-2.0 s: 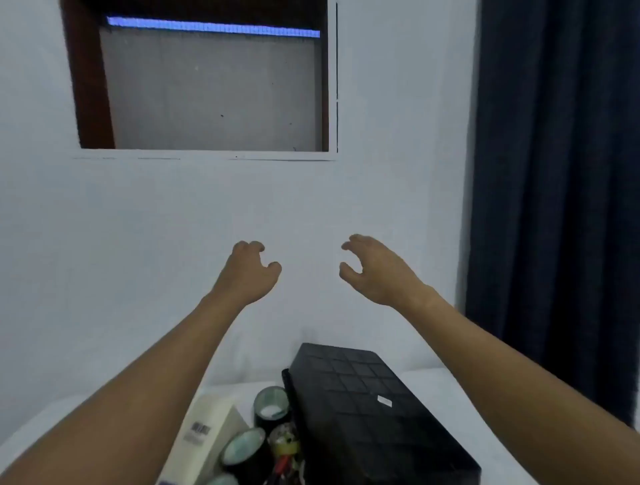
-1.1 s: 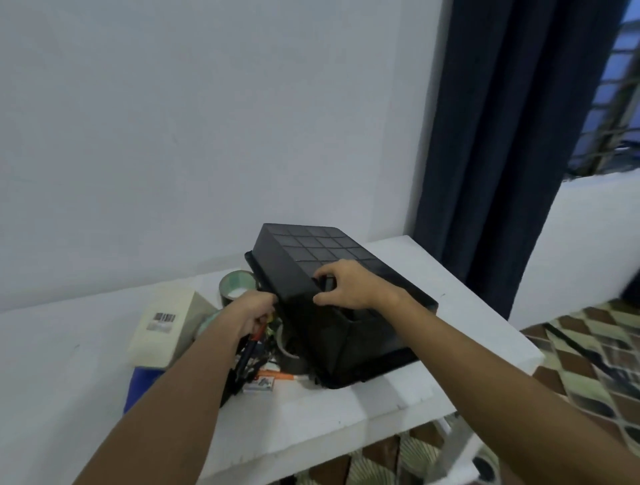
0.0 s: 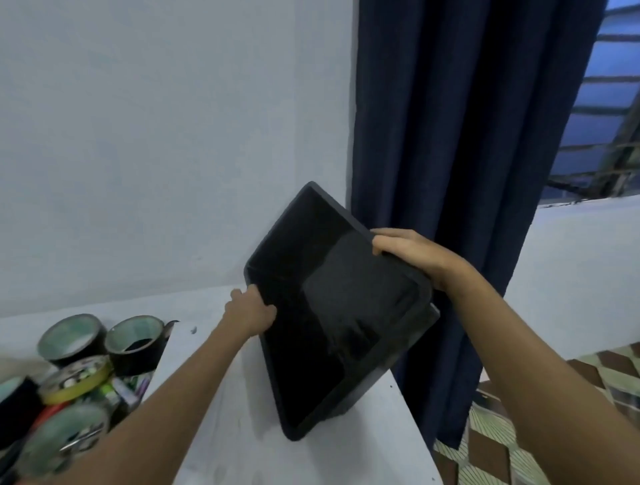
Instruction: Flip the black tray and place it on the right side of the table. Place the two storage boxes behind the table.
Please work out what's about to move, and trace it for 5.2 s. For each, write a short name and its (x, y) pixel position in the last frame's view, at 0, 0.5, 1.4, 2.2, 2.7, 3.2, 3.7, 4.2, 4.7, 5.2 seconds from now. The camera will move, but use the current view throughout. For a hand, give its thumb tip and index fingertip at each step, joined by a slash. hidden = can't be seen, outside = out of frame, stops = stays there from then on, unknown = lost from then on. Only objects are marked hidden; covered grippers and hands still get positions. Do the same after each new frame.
black plastic tray: (335, 310) (331, 328) (247, 290) stops
yellow storage box: (18, 368) (18, 368) (18, 368) (18, 368) outside (121, 236) (188, 257) (191, 274) (190, 275) (146, 265)
left hand: (270, 309)/(256, 301) (253, 336)/(243, 321) (242, 307)/(226, 295) outside outside (48, 235)/(77, 242) (156, 249)/(165, 249) (162, 273)/(175, 264) (167, 272)/(167, 267) (161, 343)/(152, 362)
right hand: (375, 251)/(364, 256) (395, 316)/(377, 309) (328, 297)/(328, 277) outside outside (122, 225)/(114, 226) (196, 249)/(199, 232) (204, 263)/(212, 249) (211, 263)/(216, 251) (209, 337)/(201, 317)

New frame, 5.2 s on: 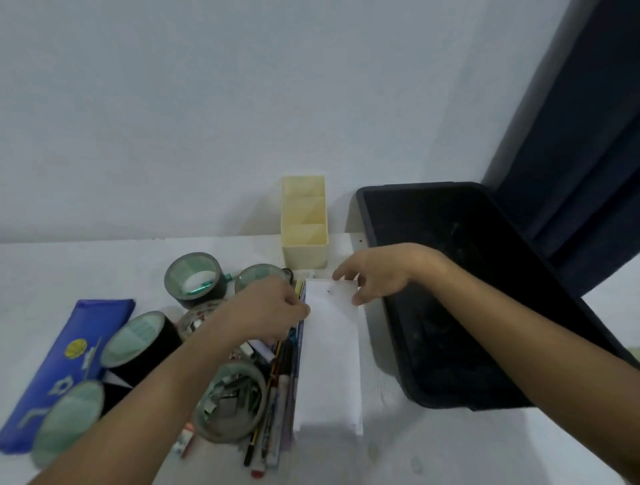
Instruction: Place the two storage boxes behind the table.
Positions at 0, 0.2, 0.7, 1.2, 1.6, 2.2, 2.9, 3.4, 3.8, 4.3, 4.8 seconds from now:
white storage box: (330, 355) (330, 356) (282, 239) (225, 163) (200, 160) (226, 194) (209, 164) (200, 182) (223, 199) stops
left hand: (306, 305)/(295, 323) (315, 315)/(313, 328) (239, 167)/(270, 191) (187, 143)/(197, 121) (173, 149)/(190, 131) (208, 190)/(213, 163) (183, 166)/(172, 170) (193, 184)/(167, 123) (215, 195)/(205, 142) (216, 185)/(197, 152) (179, 205)/(161, 168)
right hand: (353, 303)/(332, 275) (363, 322)/(324, 275) (332, 186)/(324, 186) (278, 166)/(269, 199) (234, 138)/(230, 160) (247, 189)/(251, 183) (244, 189)/(240, 185) (224, 180)/(239, 169) (248, 202)/(241, 196) (244, 199)/(237, 193) (222, 221)/(227, 227)

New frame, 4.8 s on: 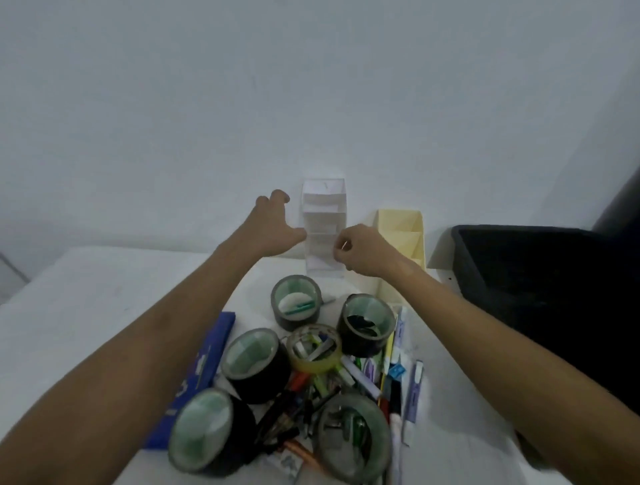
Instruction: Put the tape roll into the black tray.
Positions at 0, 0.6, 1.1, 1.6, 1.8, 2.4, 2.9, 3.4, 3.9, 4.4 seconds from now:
black tape roll: (297, 301) (291, 301) (362, 253) (612, 276) (584, 284) (566, 271) stops
black tape roll: (256, 364) (263, 361) (315, 258) (556, 269) (526, 275) (519, 267) (523, 266) stops
black tape roll: (366, 323) (366, 323) (366, 323) (366, 323) (366, 323) (366, 323) (366, 323) (366, 323) (361, 334) (374, 295)
black tape roll: (211, 432) (211, 432) (211, 432) (211, 432) (211, 432) (211, 432) (211, 432) (211, 432) (229, 441) (232, 346)
left hand: (303, 232)/(287, 196) (263, 380)/(235, 376) (314, 266)/(307, 266) (560, 275)/(551, 264) (528, 285)/(523, 272) (519, 288)/(516, 277) (516, 284)/(512, 275) (447, 258)/(441, 235) (254, 391)/(224, 413) (248, 363)/(258, 365)
right hand: (336, 249)/(337, 255) (315, 316)/(306, 315) (389, 257)/(376, 255) outside/(627, 279) (621, 306)/(597, 293) (594, 299)/(579, 286) (582, 313)/(585, 266) (483, 266)/(466, 255) (359, 338)/(367, 332) (389, 305)/(381, 293)

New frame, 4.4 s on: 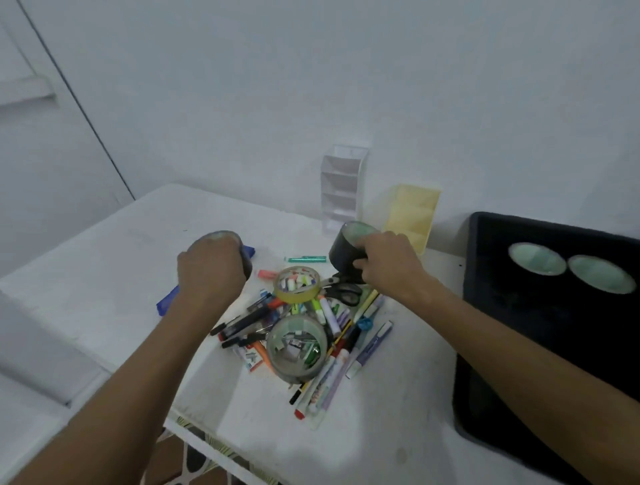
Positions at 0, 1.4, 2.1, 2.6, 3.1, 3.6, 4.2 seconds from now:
black tape roll: (353, 249) (611, 321) stops
black tape roll: (224, 254) (541, 299) stops
thin yellow tape roll: (297, 284) (297, 284) (297, 284) (297, 286) (296, 272) (500, 276) (580, 430)
wide clear tape roll: (297, 347) (297, 347) (297, 348) (296, 348) (308, 324) (587, 305) (632, 385)
left hand: (227, 264)/(234, 267) (529, 317)/(536, 316) (460, 253)/(461, 235) (277, 298)/(285, 286) (286, 287)/(290, 279) (484, 295)/(492, 289) (554, 422)/(554, 432)
right hand: (358, 256)/(357, 246) (622, 353)/(599, 339) (503, 280)/(498, 276) (306, 324)/(323, 323) (324, 304)/(328, 315) (629, 312)/(627, 331) outside

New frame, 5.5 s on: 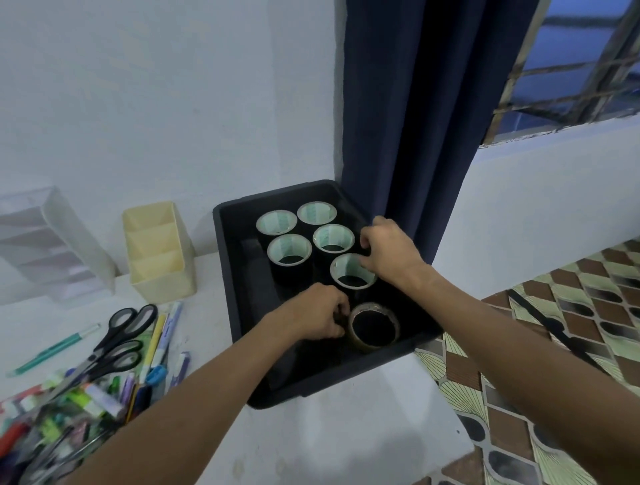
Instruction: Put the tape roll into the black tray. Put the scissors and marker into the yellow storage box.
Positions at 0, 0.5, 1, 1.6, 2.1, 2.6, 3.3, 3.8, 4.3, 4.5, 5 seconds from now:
thin yellow tape roll: (372, 327) (359, 328) (346, 329) stops
large black scissors: (117, 336) (117, 336) (101, 342) (58, 312) (54, 146) (110, 192) (131, 201) stops
small black scissors: (112, 362) (112, 362) (117, 363) (117, 324) (143, 156) (154, 200) (151, 212) (148, 221) stops
white marker with blue cap: (102, 399) (102, 399) (102, 399) (102, 399) (102, 399) (102, 399) (102, 399) (110, 400) (107, 396) (91, 363) (65, 215)
white marker with black cap: (145, 446) (145, 446) (145, 446) (145, 446) (145, 446) (145, 446) (145, 446) (138, 463) (148, 463) (129, 420) (130, 207)
left hand: (343, 332)/(347, 312) (118, 306)/(113, 300) (105, 333)/(95, 310) (78, 298)/(78, 294) (74, 152)/(58, 143) (126, 205)/(115, 196) (91, 242)/(80, 219) (83, 404)/(104, 386) (96, 402)/(116, 386) (90, 360)/(93, 356) (58, 206)/(50, 188)
right hand: (360, 256)/(367, 247) (154, 293)/(163, 291) (114, 369)/(119, 365) (102, 307)/(116, 308) (135, 139)/(149, 148) (146, 195)/(162, 198) (120, 243)/(123, 235) (124, 438)/(116, 433) (139, 452)/(119, 456) (125, 417)/(109, 414) (128, 215)/(134, 213)

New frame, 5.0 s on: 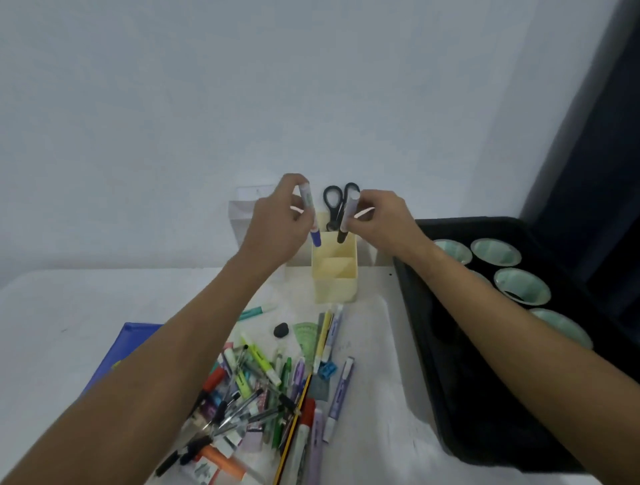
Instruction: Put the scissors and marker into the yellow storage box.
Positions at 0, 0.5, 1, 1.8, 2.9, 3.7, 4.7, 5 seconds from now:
white marker with blue cap: (310, 213) (316, 233) (310, 250) (308, 258) (308, 258) hidden hidden hidden
white marker with black cap: (348, 214) (331, 237) (319, 250) (315, 258) (315, 258) hidden hidden hidden
black marker with red cap: hidden hidden hidden (185, 411) (195, 379) (324, 224) (328, 246) (330, 246)
white marker with red cap: (301, 442) (301, 442) (301, 442) (301, 442) (283, 446) (356, 218) (338, 248) (341, 246)
left hand: (308, 205)/(307, 189) (319, 227)/(317, 223) (311, 253)/(312, 235) (207, 368)/(216, 357) (177, 400)/(177, 396) (324, 217)/(327, 203) (332, 249)/(334, 237) (325, 247)/(330, 226)
right hand: (346, 221)/(349, 220) (330, 240)/(330, 239) (320, 251)/(324, 256) (291, 417)/(286, 417) (287, 442)/(266, 441) (360, 216)/(356, 204) (340, 253)/(336, 247) (340, 249)/(345, 228)

